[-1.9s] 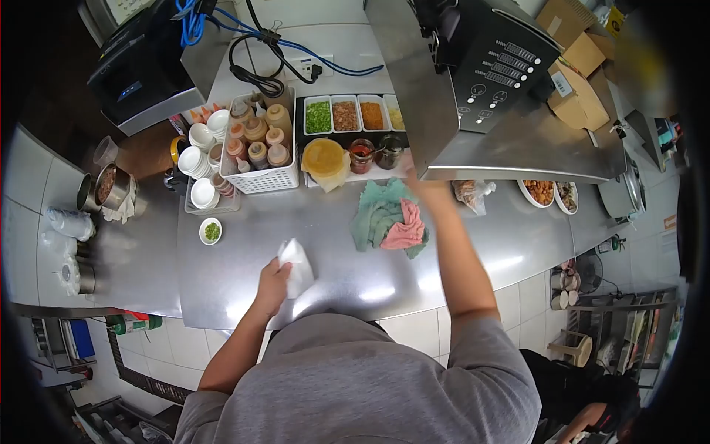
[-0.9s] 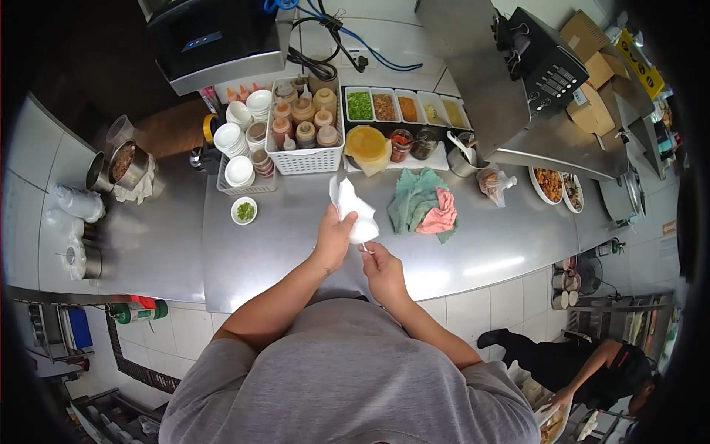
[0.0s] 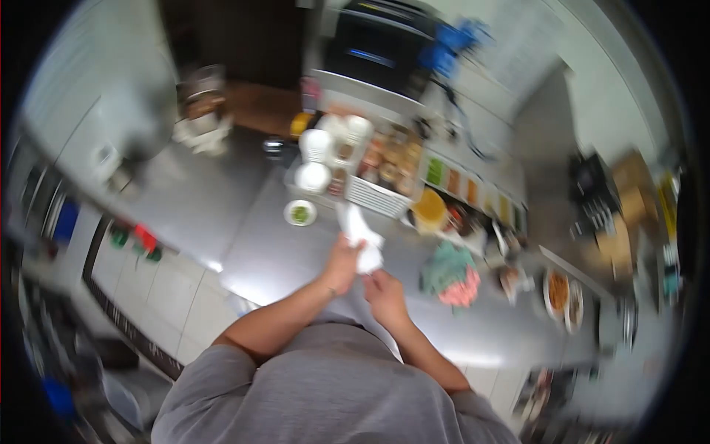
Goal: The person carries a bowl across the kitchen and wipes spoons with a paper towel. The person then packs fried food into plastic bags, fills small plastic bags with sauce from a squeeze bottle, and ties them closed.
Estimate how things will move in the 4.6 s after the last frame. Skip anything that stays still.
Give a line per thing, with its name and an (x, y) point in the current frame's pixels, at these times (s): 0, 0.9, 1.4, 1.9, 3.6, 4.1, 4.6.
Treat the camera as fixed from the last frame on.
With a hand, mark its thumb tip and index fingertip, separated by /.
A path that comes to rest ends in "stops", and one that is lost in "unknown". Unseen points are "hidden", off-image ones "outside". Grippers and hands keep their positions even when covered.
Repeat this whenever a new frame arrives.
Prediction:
white paper towel: (363, 240) (268, 396) (303, 408) (302, 412) hidden hidden hidden
left hand: (364, 240)/(361, 233) (267, 401)/(264, 400) (299, 404)/(300, 402) (306, 408)/(299, 401) unknown
right hand: (363, 276)/(365, 280) (301, 346)/(294, 345) stops

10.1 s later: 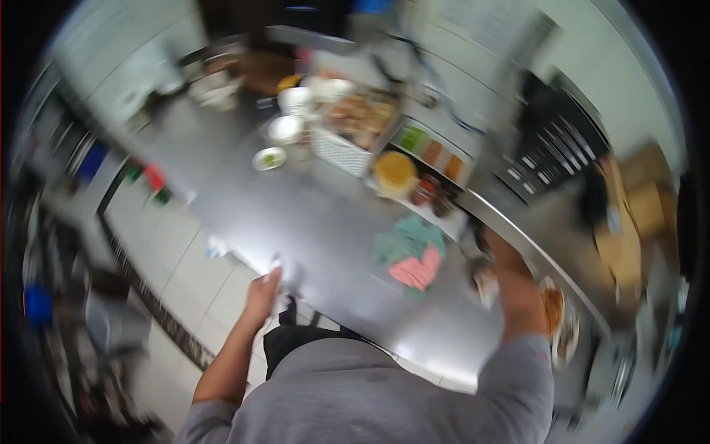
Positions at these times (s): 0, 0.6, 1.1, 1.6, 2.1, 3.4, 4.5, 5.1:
white paper towel: (275, 280) (313, 278) (350, 276) (361, 282) (362, 267) (343, 257) (330, 192) (299, 199)
metal spoon: hidden hidden hidden (379, 299) hidden (371, 285) (322, 212) (451, 148)
second metal spoon: hidden hidden hidden (371, 294) hidden (366, 291) (315, 214) (298, 223)

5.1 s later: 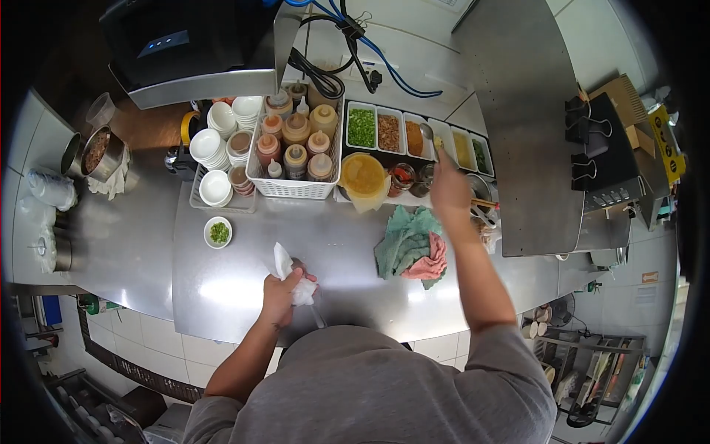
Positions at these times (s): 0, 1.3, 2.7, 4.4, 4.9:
white paper towel: (295, 279) (267, 264) (237, 397) hidden outside
second metal spoon: (312, 304) (397, 125) hidden hidden hidden
left hand: (302, 267)/(303, 267) (269, 248)/(268, 239) (218, 401)/(223, 387) (98, 442)/(97, 435) outside
right hand: (436, 172)/(438, 156) (392, 140)/(395, 138) (252, 410)/(227, 393) unknown

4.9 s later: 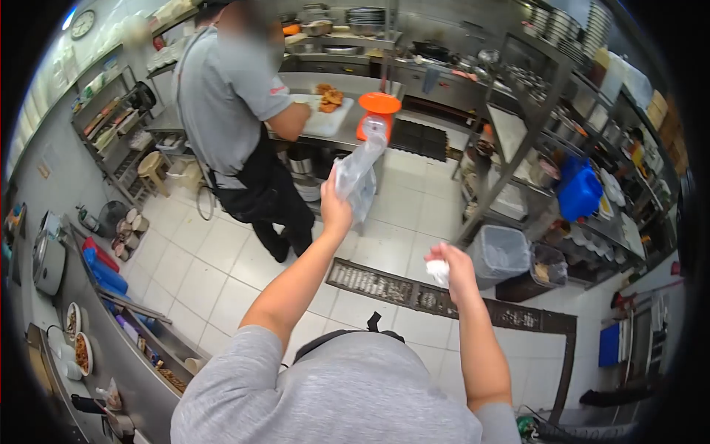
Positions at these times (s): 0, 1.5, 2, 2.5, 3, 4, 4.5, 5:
white paper towel: (438, 271) hidden (356, 114) (354, 120) (353, 125) hidden hidden hidden
clear plastic bag: (358, 170) (321, 126) (336, 138) (345, 152) (345, 144) (353, 144) (350, 143) (336, 161)
left hand: (340, 195)/(337, 170) (304, 144)/(302, 139) (330, 169)/(318, 167) (336, 172)/(320, 167) (339, 163)/(324, 156) (347, 161)/(330, 159) (340, 160)/(333, 157) (339, 173)/(330, 170)
right hand: (441, 244)/(432, 249) (338, 110)/(335, 108) (359, 118)/(346, 116) (361, 139)/(345, 139) (346, 120)/(334, 115) (372, 138)/(370, 139) (372, 137)/(370, 139) (369, 120)/(364, 120)

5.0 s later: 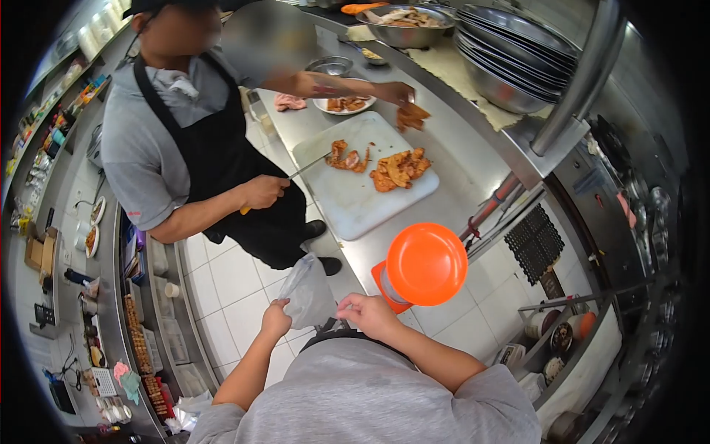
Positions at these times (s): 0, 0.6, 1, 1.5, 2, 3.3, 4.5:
clear plastic bag: (307, 292) (326, 317) (317, 344) (300, 326) (198, 358) (282, 322) (136, 335)
left hand: (285, 318)/(288, 300) (291, 320)/(305, 308) (288, 338)/(303, 325) (282, 341)/(280, 327) (201, 376)/(189, 368) (260, 324)/(257, 326) (136, 351)/(135, 345)
right hand: (342, 314)/(342, 304) (387, 393)/(387, 391) (427, 435)/(436, 442) (321, 322)/(322, 322) (197, 355)/(199, 354) (303, 318)/(300, 313) (134, 317)/(136, 315)

